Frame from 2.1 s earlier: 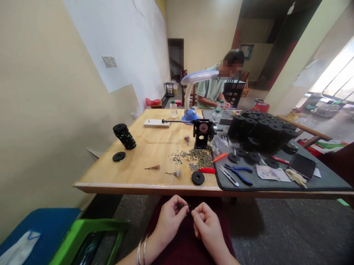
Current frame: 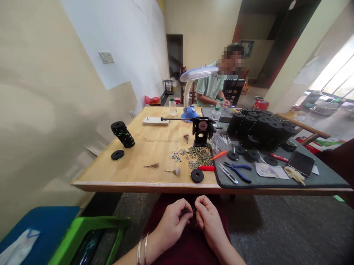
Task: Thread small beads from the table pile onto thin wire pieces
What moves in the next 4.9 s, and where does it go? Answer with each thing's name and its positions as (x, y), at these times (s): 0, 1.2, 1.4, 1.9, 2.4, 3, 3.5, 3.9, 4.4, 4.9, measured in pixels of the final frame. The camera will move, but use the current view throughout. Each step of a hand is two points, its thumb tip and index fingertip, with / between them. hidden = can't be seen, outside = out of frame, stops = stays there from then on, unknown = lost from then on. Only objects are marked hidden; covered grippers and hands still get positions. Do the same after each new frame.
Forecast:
white-handled wire bundle with dark beads: (191, 214) (187, 214) (187, 212) (181, 211) (177, 203) (173, 217) (177, 219) (176, 221) (176, 217) (179, 217)
left hand: (191, 214)/(192, 216) (189, 215)/(189, 215) (190, 214)/(190, 216) (188, 202)/(189, 205) (186, 199)/(186, 202) (185, 198)/(184, 202) (190, 200)/(188, 205) (191, 203)/(188, 207) (187, 196)/(184, 203) (192, 200)/(189, 206)
right hand: (196, 200)/(197, 206) (197, 201)/(198, 207) (196, 201)/(197, 208) (190, 213)/(192, 217) (195, 217)/(196, 218) (196, 209)/(199, 213) (193, 209)/(196, 216) (192, 210)/(195, 216) (196, 203)/(191, 206) (191, 201)/(189, 200)

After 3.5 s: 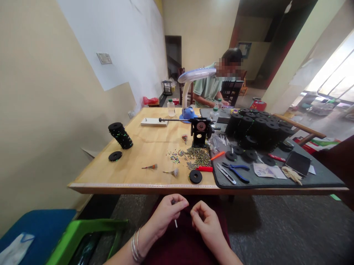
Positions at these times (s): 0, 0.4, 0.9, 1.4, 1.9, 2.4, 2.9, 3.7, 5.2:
white-handled wire bundle with dark beads: (175, 220) (174, 223) (174, 219) (177, 219) (174, 201) (159, 182) (158, 154) (158, 154) (186, 212)
thin line with small beads: hidden hidden hidden (190, 205) (189, 221) (194, 220) (194, 222) (193, 227) (190, 211)
left hand: (189, 202)/(186, 206) (189, 204)/(187, 208) (186, 197)/(182, 204) (190, 201)/(188, 207) (188, 198)/(186, 204) (167, 181)/(167, 172) (159, 153)/(159, 150) (156, 154)/(158, 156) (194, 213)/(186, 213)
right hand: (191, 210)/(194, 217) (191, 211)/(193, 218) (194, 204)/(190, 207) (189, 202)/(187, 201) (189, 202)/(192, 208) (197, 196)/(199, 201) (193, 203)/(195, 209) (192, 204)/(193, 211) (190, 206)/(192, 213)

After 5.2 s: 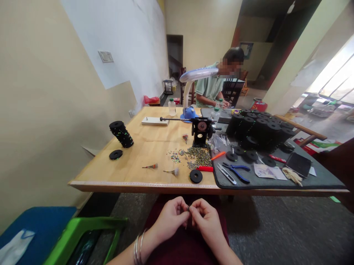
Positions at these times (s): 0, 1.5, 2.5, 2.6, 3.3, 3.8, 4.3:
thin line with small beads: (190, 211) (186, 216) hidden hidden hidden hidden hidden
left hand: (194, 212)/(186, 212) (189, 207)/(186, 207) (186, 205)/(187, 208) (186, 206)/(187, 209) (187, 209)/(189, 213) (191, 211)/(189, 212) (194, 218)/(188, 213)
right hand: (190, 205)/(192, 212) (187, 214)/(190, 220) (189, 213)/(191, 219) (189, 212)/(191, 218) (189, 206)/(191, 209) (194, 201)/(195, 208) (194, 203)/(195, 210)

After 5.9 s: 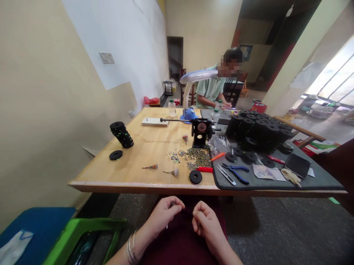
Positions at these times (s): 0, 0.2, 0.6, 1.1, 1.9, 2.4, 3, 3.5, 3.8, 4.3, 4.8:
white-handled wire bundle with dark beads: (167, 223) (172, 224) (174, 202) (179, 189) (167, 167) (162, 156) stops
small brass bead fitting: hidden hidden hidden hidden hidden hidden (193, 165) (187, 200) stops
left hand: (182, 206)/(184, 207) (190, 207)/(189, 210) (188, 201)/(185, 206) (186, 188)/(185, 194) (178, 153)/(178, 152) (193, 156)/(191, 152) (192, 166)/(193, 167) (188, 201)/(187, 199) stops
right hand: (194, 212)/(195, 214) (190, 210)/(194, 216) (193, 202)/(187, 208) (191, 202)/(196, 208) (199, 201)/(202, 208) (201, 202)/(203, 210) (200, 203)/(202, 210) (189, 213)/(192, 217) stops

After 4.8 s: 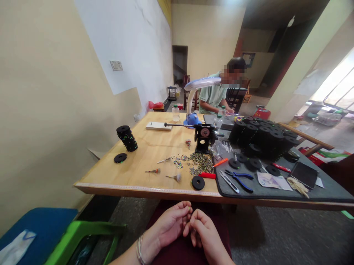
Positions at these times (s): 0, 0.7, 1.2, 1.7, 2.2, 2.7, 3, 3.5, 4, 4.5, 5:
thin line with small beads: hidden hidden hidden hidden hidden hidden hidden (189, 214) (189, 223) hidden hidden
left hand: (190, 209)/(189, 206) (192, 209)/(190, 204) (193, 213)/(192, 207) (192, 210)/(190, 214) (189, 203)/(184, 209) (181, 196)/(177, 197) (181, 196)/(177, 194) (180, 196)/(177, 194) (196, 195)/(191, 202) (195, 203)/(191, 211) (199, 215)/(199, 210)
right hand: (190, 219)/(193, 224) (192, 210)/(191, 219) (194, 209)/(194, 218) (191, 211)/(190, 217) (190, 216)/(190, 223) (192, 215)/(191, 220) (191, 213)/(191, 219) (192, 210)/(189, 213) (194, 214)/(189, 208) (191, 215)/(191, 221) (206, 203)/(208, 211)

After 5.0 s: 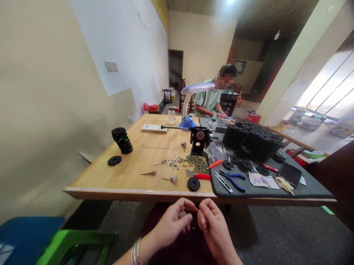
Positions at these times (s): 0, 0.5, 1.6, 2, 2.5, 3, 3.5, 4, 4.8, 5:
thin line with small beads: hidden hidden hidden hidden (190, 214) (194, 212) (192, 211) (191, 218) (196, 228) (201, 237)
left hand: (195, 215)/(195, 210) (198, 228)/(193, 230) (189, 226)/(189, 220) (188, 225)/(189, 218) (187, 219)/(187, 214) (185, 212)/(183, 213) (183, 210)/(182, 210) (181, 216)/(183, 217) (148, 170)/(151, 169) (153, 165)/(156, 164)
right hand: (202, 203)/(203, 210) (210, 198)/(211, 203) (227, 195)/(229, 199) (227, 195)/(229, 199) (230, 195)/(233, 197) (234, 195)/(237, 197) (236, 196)/(239, 198) (226, 199)/(228, 204) (207, 210)/(207, 216) (207, 211)/(206, 216)

